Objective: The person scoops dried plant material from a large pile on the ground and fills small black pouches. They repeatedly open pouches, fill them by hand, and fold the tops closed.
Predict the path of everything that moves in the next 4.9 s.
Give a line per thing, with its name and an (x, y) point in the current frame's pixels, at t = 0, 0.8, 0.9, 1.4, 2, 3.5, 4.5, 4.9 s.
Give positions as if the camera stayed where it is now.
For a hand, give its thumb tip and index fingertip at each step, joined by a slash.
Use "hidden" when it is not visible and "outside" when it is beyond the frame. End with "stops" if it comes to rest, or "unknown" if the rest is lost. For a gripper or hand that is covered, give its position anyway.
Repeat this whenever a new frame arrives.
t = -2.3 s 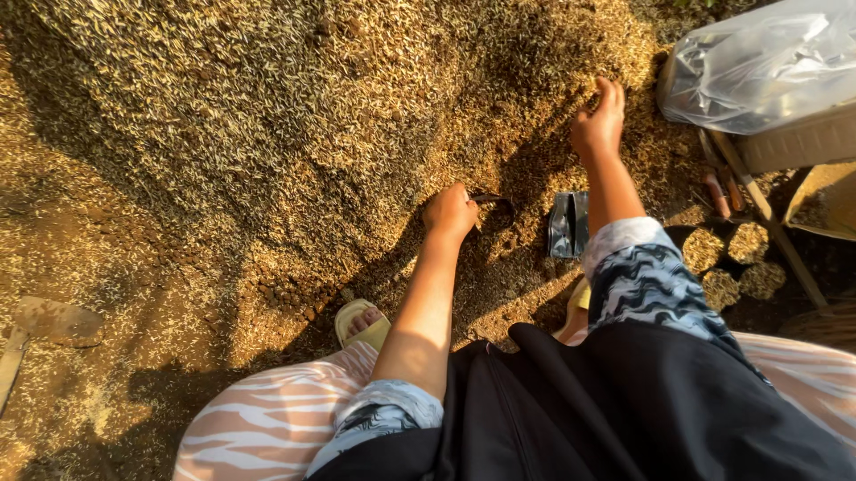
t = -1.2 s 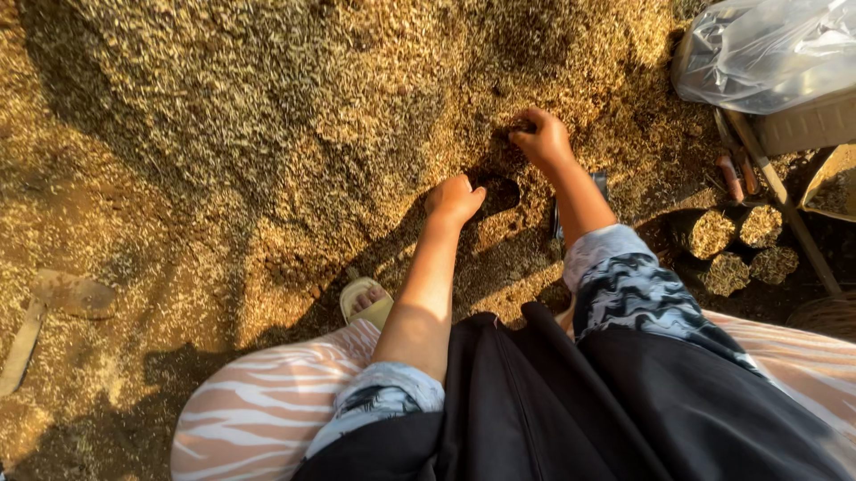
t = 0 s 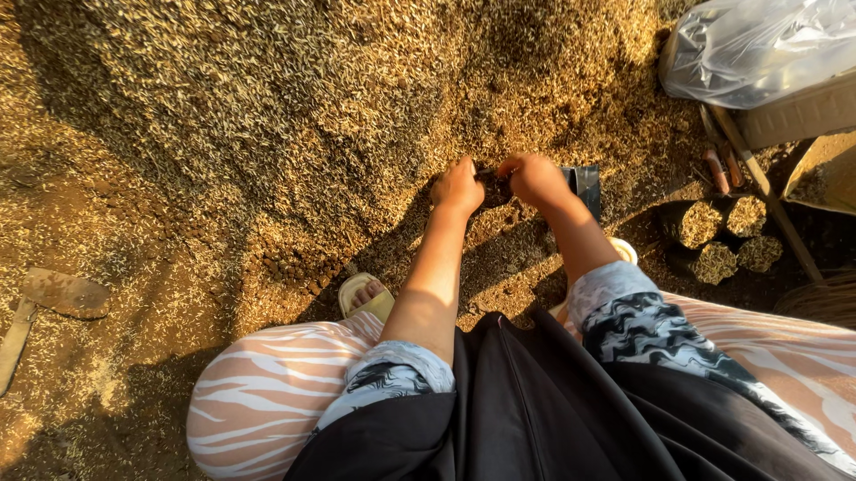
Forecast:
black pouch filled with husks: (492, 188) (498, 186) (488, 191) (495, 182) (462, 171) (494, 187) stops
left hand: (473, 185)/(471, 176) (485, 197)/(464, 200) (474, 204)/(464, 207) (470, 198)/(464, 204) (467, 199)/(461, 197) (479, 183)/(467, 184) (471, 179)/(465, 177) (473, 197)/(466, 199)
right hand: (519, 181)/(498, 172) (519, 172)/(515, 162) (507, 184)/(499, 173) (500, 209)/(480, 187) (467, 152)/(459, 137) (498, 189)/(522, 190) (509, 159)/(493, 147) (510, 173)/(503, 161)

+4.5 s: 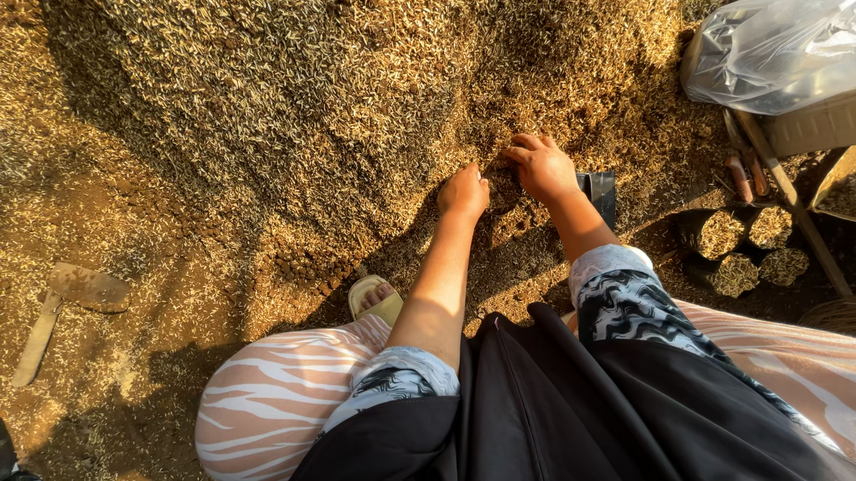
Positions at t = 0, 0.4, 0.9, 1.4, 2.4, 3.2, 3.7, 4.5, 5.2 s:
left hand: (483, 183)/(477, 181) (485, 201)/(478, 203) (483, 195)/(480, 201) (482, 198)/(478, 202) (480, 193)/(480, 197) (489, 184)/(481, 178) (490, 188)/(476, 184) (487, 189)/(476, 192) (475, 191)/(475, 191)
right hand: (522, 163)/(506, 151) (523, 177)/(516, 166) (507, 219)/(493, 187) (539, 179)/(520, 152) (509, 190)/(497, 176) (502, 181)/(507, 167) (504, 179)/(519, 171) (527, 180)/(511, 158) (510, 184)/(499, 173)

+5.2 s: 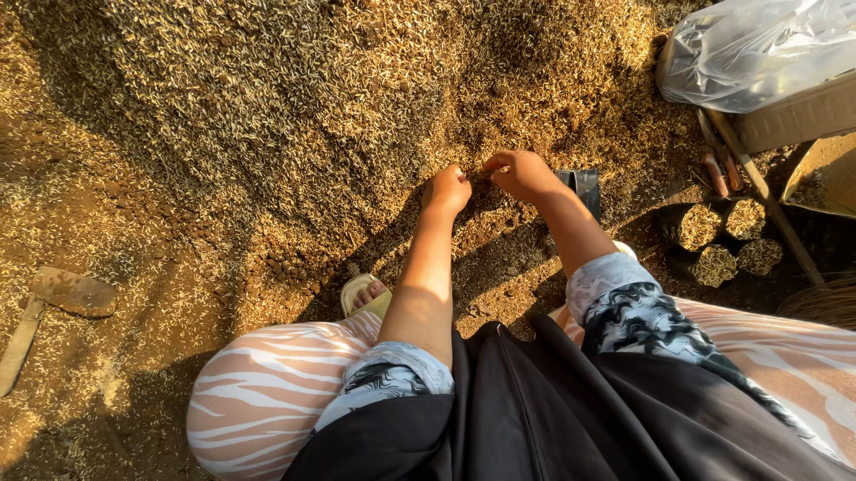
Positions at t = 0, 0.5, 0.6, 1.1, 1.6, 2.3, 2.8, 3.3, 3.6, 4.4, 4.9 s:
black pouch filled with husks: (483, 187) (475, 196) (474, 196) (483, 193) (471, 197) (742, 126) (734, 174) (722, 170) (724, 178) stops
left hand: (464, 187)/(463, 187) (465, 187)/(463, 188) (465, 186)/(462, 188) (470, 186)/(459, 190) (465, 192)/(459, 197) (706, 112)/(683, 126) (689, 183)/(669, 194) (669, 191)/(650, 200) (663, 191)/(647, 198) (581, 175)/(571, 179) (577, 175)/(569, 178)
right hand: (498, 179)/(487, 169) (467, 228)/(474, 187) (469, 224)/(474, 186) (494, 181)/(508, 176) (472, 218)/(470, 172) (717, 162)/(744, 93) (712, 195)/(739, 158) (709, 186)/(737, 154) (698, 170)/(727, 142) (602, 103)/(615, 79) (600, 98)/(626, 71)

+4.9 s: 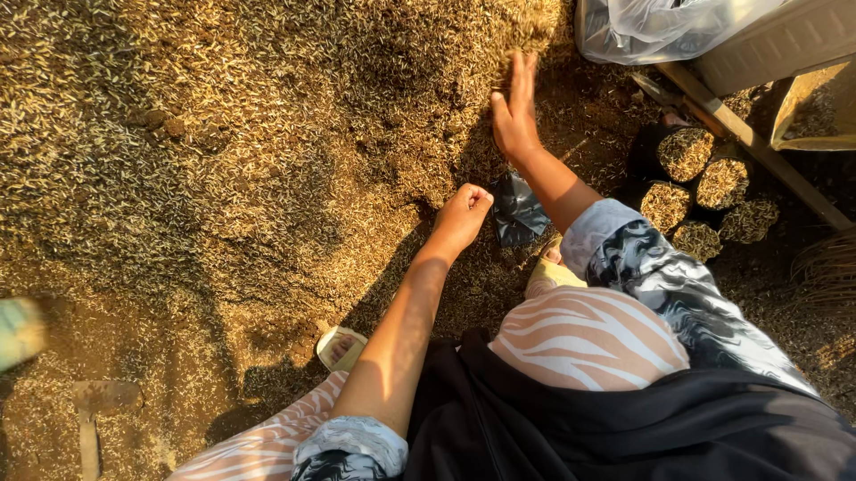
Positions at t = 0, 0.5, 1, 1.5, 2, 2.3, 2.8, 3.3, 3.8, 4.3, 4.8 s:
stack of flat black pouches: (518, 211) (511, 210) (511, 204) (502, 207) (435, 193) (418, 187) (394, 188) (411, 215) (502, 211) (490, 226) (465, 283)
empty black pouch: hidden hidden hidden hidden hidden hidden hidden hidden hidden (538, 219) (500, 176)
left hand: (490, 199)/(486, 202) (488, 216)/(485, 220) (504, 231)/(472, 211) (498, 228)/(471, 221) (429, 203)/(425, 199) (410, 198)/(408, 193) (389, 197)/(389, 188) (409, 219)/(408, 212) (494, 215)/(485, 209) (483, 226)/(475, 222) (462, 192)/(467, 192)
right hand: (500, 98)/(523, 56) (510, 224)/(530, 179) (511, 208)/(526, 190) (505, 225)/(507, 206) (538, 234)/(518, 244) (493, 172)/(468, 165) (487, 240)/(453, 246) (511, 230)/(493, 238) (485, 161)/(478, 149) (528, 208)/(556, 183) (503, 174)/(508, 162)

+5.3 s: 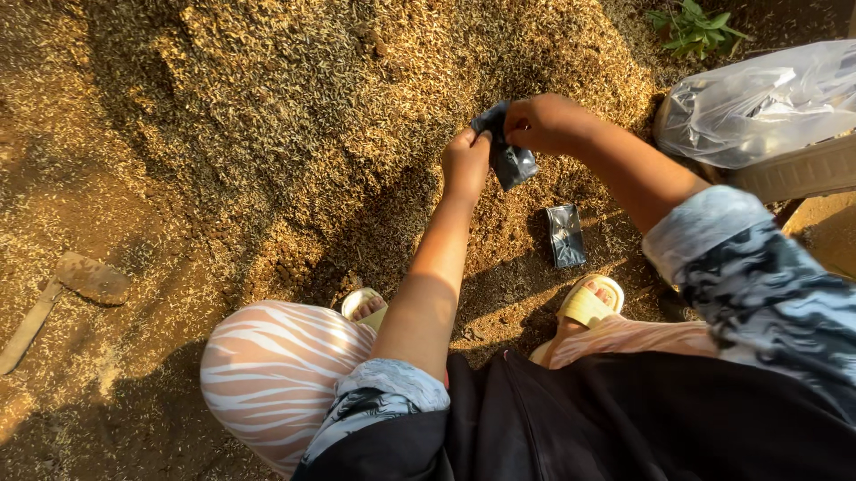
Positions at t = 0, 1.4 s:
empty black pouch: (506, 147) (479, 146)
left hand: (488, 134)/(492, 143) (477, 147)/(472, 145)
right hand: (509, 140)/(511, 133) (488, 146)/(492, 143)

